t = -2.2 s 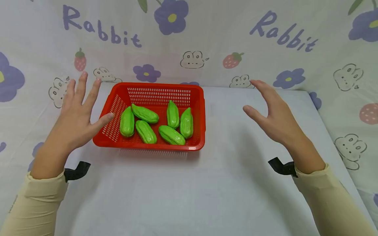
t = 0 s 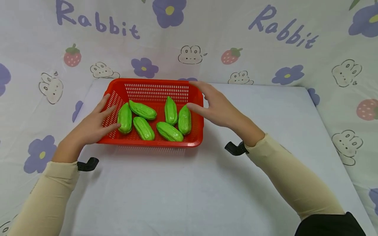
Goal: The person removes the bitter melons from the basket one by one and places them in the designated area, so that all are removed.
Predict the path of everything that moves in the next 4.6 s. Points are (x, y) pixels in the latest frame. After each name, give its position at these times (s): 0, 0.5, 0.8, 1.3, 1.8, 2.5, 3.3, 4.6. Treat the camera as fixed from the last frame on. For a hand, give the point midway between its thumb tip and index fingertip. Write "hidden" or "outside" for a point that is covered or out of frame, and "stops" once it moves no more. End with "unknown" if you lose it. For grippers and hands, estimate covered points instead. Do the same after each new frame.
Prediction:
right hand: (192, 96) (184, 94) (180, 94) (176, 96) (174, 98) (171, 100) (170, 101) (170, 109)

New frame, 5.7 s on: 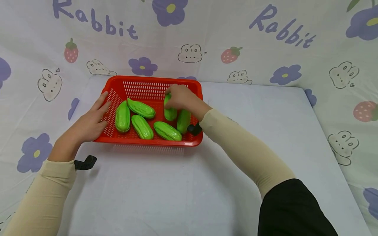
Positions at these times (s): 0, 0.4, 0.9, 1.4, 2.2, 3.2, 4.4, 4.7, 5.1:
green bitter melon: (171, 108) (172, 106) (175, 103) (178, 99) (187, 94) (204, 92) (213, 102) (214, 104) (215, 107)
right hand: (171, 102) (173, 100) (175, 98) (178, 95) (187, 91) (203, 87) (211, 96) (212, 99) (212, 102)

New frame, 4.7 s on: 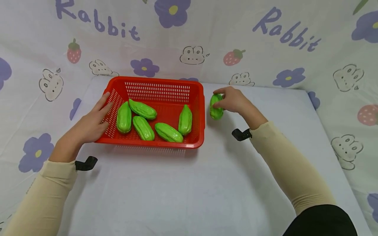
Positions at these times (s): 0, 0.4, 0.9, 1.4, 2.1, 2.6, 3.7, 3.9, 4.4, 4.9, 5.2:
right hand: (215, 101) (214, 104) (214, 106) (214, 107) (212, 108) (212, 107) (215, 98) (213, 96) (210, 94) (202, 95) (197, 97)

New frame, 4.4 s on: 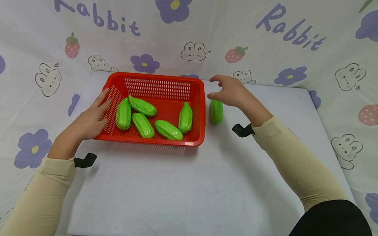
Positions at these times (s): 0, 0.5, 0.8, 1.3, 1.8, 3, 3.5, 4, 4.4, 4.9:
right hand: (211, 91) (203, 93) (198, 95) (193, 96) (189, 97) (182, 108) (181, 110) (181, 112) (181, 114) (183, 118)

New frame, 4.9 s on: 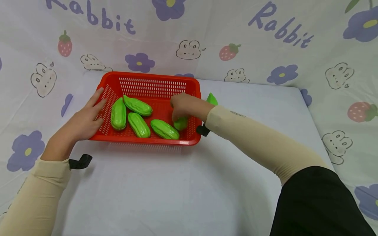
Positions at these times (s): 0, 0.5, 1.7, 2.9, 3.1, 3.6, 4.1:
green bitter melon: (181, 117) (181, 117) (182, 112) (185, 104) (185, 103) (187, 100) (190, 99)
right hand: (179, 117) (178, 118) (178, 111) (182, 102) (182, 100) (184, 97) (186, 96)

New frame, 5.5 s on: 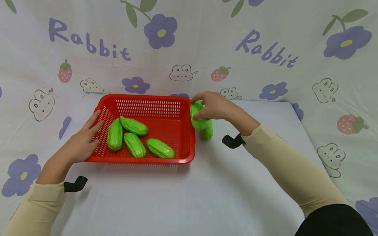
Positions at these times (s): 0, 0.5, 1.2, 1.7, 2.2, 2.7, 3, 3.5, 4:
green bitter melon: (198, 115) (205, 116) (219, 116) (223, 119) (224, 120) (224, 122) (226, 125) (226, 128) (226, 129)
right hand: (195, 112) (201, 111) (214, 113) (218, 115) (219, 116) (219, 118) (221, 121) (221, 123) (221, 124)

